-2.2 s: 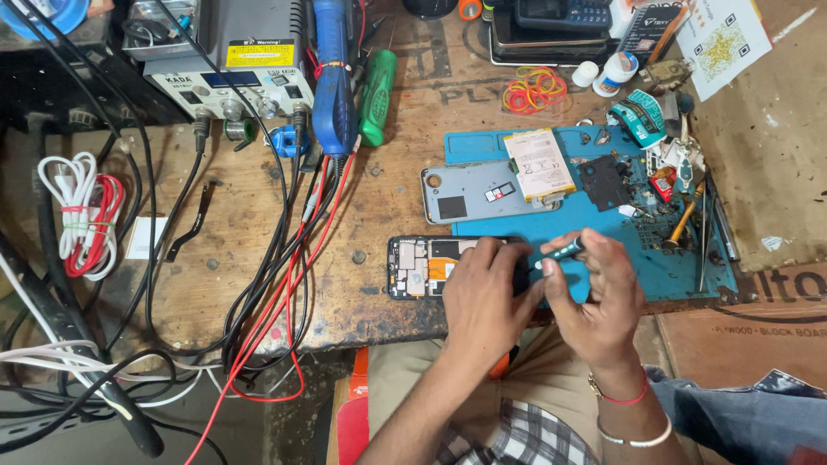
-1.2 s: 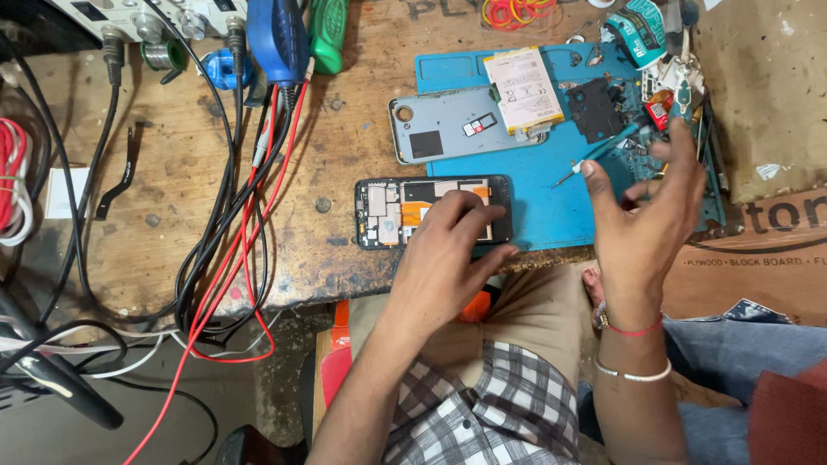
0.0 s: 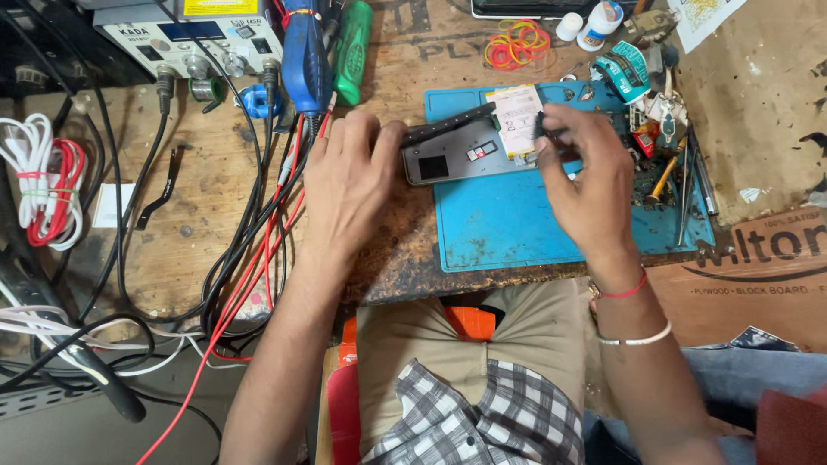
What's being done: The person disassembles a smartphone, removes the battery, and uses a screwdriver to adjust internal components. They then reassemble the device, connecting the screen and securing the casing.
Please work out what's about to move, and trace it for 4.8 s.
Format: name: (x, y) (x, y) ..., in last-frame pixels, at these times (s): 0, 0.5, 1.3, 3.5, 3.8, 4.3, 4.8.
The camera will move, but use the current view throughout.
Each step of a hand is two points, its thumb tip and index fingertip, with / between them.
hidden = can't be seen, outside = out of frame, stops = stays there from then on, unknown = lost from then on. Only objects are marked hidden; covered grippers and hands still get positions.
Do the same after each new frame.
opened black smartphone with cracked screen: (433, 130) (428, 135) (442, 216) (452, 230) (449, 230) (448, 231) (444, 236)
narrow black speaker cover: hidden hidden (491, 207) (472, 212) (468, 210) (466, 209) (462, 228)
wide black motherboard cover: (545, 127) (552, 134) (559, 142) stops
left hand: (389, 152)/(396, 124) (411, 158)/(414, 142) (417, 239)/(417, 181) (464, 271)/(453, 215) (461, 269)/(449, 226) stops
right hand: (546, 143)/(559, 103) (522, 131)/(498, 97) (604, 195)/(605, 188) (517, 133)/(519, 122) (501, 253)/(476, 205) (507, 271)/(460, 228) (508, 249)/(470, 197)

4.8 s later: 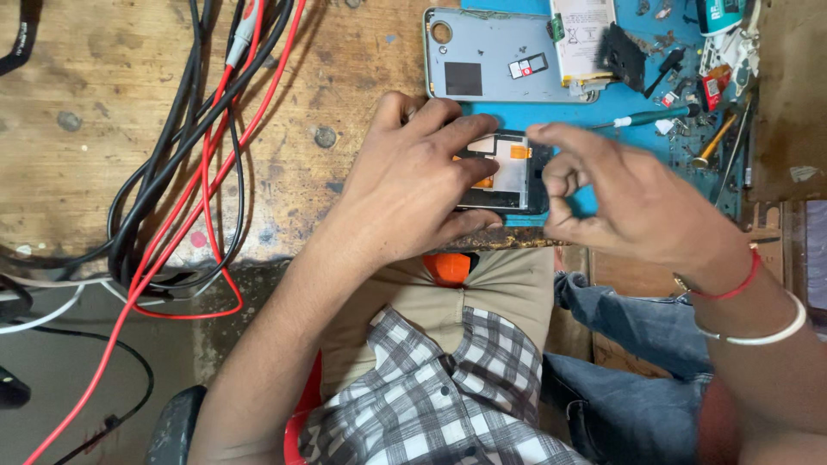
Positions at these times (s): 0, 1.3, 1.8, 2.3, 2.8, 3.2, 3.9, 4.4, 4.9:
opened black smartphone with cracked screen: (478, 171) (531, 355) (541, 386) (514, 366) (485, 345) (490, 335) (508, 376) (494, 357) (469, 390)
narrow black speaker cover: (538, 178) (565, 319) (557, 350) (549, 384) (577, 42) (559, 70) stops
left hand: (490, 226)/(484, 166) (559, 414)/(519, 279) (475, 395)/(538, 348) (476, 353)/(530, 318) (426, 288)/(522, 294) (445, 284)/(517, 304) (482, 310)/(509, 269) (465, 295)/(502, 258) (488, 310)/(516, 301)
right hand: (555, 201)/(541, 126) (564, 345)/(585, 297) (557, 395)/(621, 383) (554, 368)/(582, 366) (578, 71)/(610, 37) (612, 317)/(640, 286) (563, 356)/(602, 324) (505, 305)/(523, 291) (517, 395)/(534, 345)

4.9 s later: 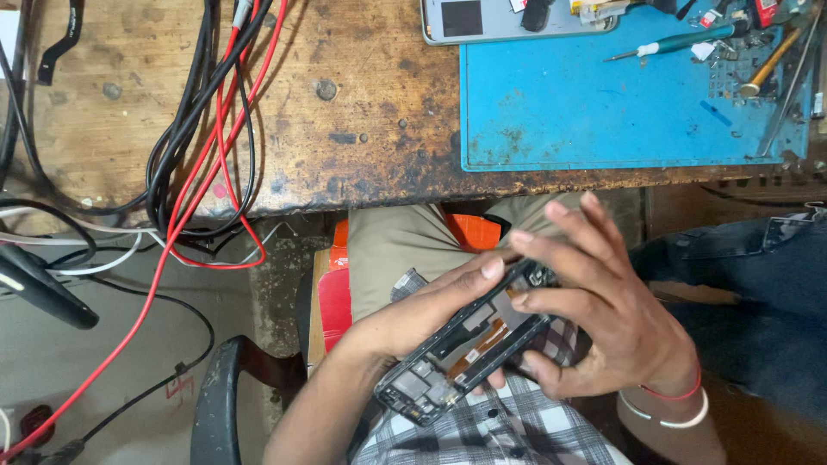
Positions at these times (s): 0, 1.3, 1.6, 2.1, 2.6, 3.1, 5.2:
opened black smartphone with cracked screen: (468, 340) (458, 233) (454, 226) (470, 228) (487, 230) (519, 209) (457, 153)
left hand: (484, 258)/(526, 255) (379, 228)/(492, 205) (397, 245)/(482, 194) (434, 256)/(496, 199) (461, 260)/(513, 207) (461, 250)/(504, 142) (365, 97)/(499, 82)
right hand: (519, 347)/(528, 289) (506, 315)/(535, 267) (459, 343)/(496, 271) (474, 333)/(499, 270) (488, 333)/(516, 268) (559, 322)/(532, 250) outside

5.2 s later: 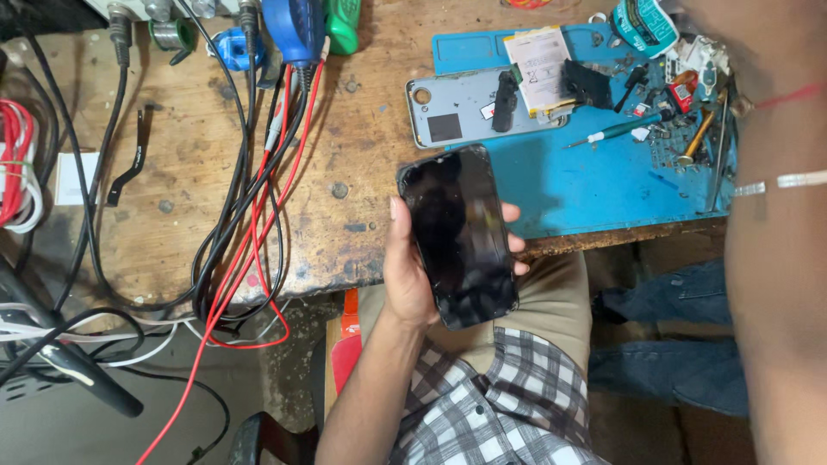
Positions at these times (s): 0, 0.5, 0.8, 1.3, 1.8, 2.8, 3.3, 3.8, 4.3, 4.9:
opened black smartphone with cracked screen: (457, 236) (474, 266) (473, 269) (473, 264) (478, 259) (440, 233) (441, 240) (424, 228) stops
small thin metal blade: hidden (550, 210) (536, 223) (534, 220) (529, 211) (515, 280) (514, 313) (521, 294) stops
left hand: (385, 203)/(483, 183) (413, 233)/(506, 224) (409, 234)/(504, 227) (413, 236)/(505, 223) (419, 251)/(478, 223) (362, 228)/(453, 196) (369, 210)/(467, 207) (346, 219)/(441, 195) (341, 225)/(434, 199) (340, 226)/(439, 198)
right hand: (633, 7)/outside (555, 220)/(567, 201) (545, 236)/(558, 215) (543, 232)/(554, 211) (537, 220)/(546, 207) (518, 296)/(523, 280) (527, 321)/(520, 309) (527, 304)/(535, 286) (521, 302)/(530, 287) (518, 301)/(528, 286)

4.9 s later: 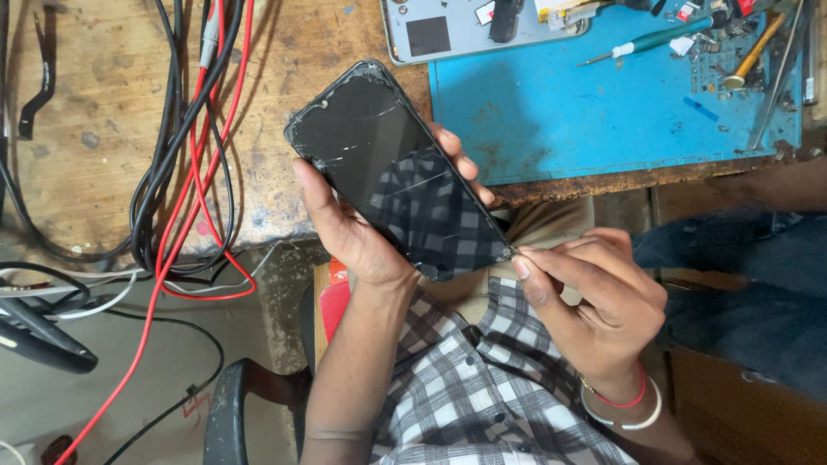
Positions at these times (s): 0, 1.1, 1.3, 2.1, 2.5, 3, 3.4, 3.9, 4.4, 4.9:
opened black smartphone with cracked screen: (399, 173) (405, 185) (403, 181) (372, 175) (390, 164) (388, 157) (398, 121) (416, 122) (414, 120) (408, 122)
small thin metal blade: (514, 251) (487, 295) (486, 291) (495, 239) (493, 261) (495, 252) (527, 211) hidden hidden hidden
left hand: (292, 169)/(418, 133) (314, 134)/(430, 144) (306, 134)/(428, 143) (260, 187)/(377, 137) (286, 145)/(393, 124) (279, 147)/(386, 119) (302, 144)/(335, 78) (494, 192)/(341, 102) (496, 223)/(357, 92) (492, 221)/(355, 93)
right hand: (516, 263)/(530, 246) (489, 310)/(498, 291) (491, 300)/(500, 280) (501, 256)/(508, 244) (497, 275)/(510, 258) (490, 263)/(507, 244) (533, 226)/(546, 206) (522, 220)/(547, 211) (517, 228)/(547, 220) (512, 230)/(539, 223)

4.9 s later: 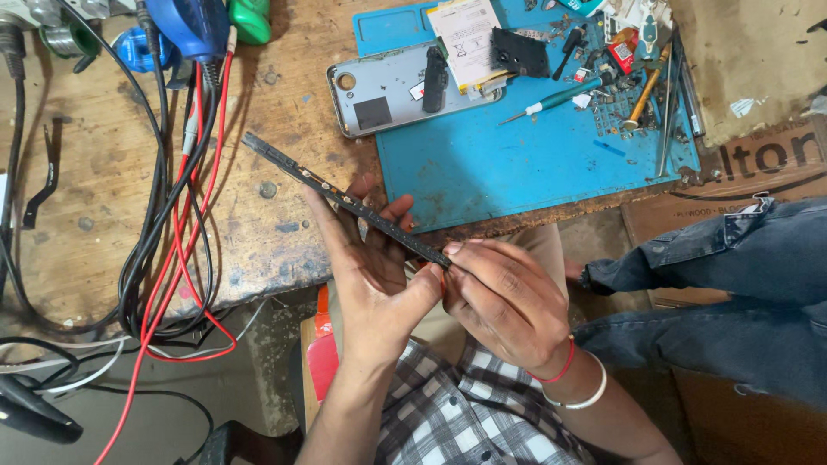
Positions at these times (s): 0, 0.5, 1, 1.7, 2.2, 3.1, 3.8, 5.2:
opened black smartphone with cracked screen: (348, 201) (329, 204) (336, 206) (339, 201) (347, 183) (325, 196) stops
small thin metal blade: hidden hidden hidden (440, 261) (437, 258) (424, 244) (423, 235) (417, 249)
left hand: (430, 272)/(309, 184) (416, 259)/(324, 179) (415, 253)/(319, 178) (419, 251)/(315, 179) (412, 246)/(323, 162) (384, 228)/(310, 177) (389, 224)/(309, 180) (380, 229)/(325, 175)
right hand: (446, 277)/(459, 268) (449, 278)/(456, 265) (448, 278)/(454, 269) (446, 274)/(451, 263) (450, 259)/(457, 246) (432, 255)/(433, 240) (428, 249)/(430, 231) (425, 250)/(430, 242)

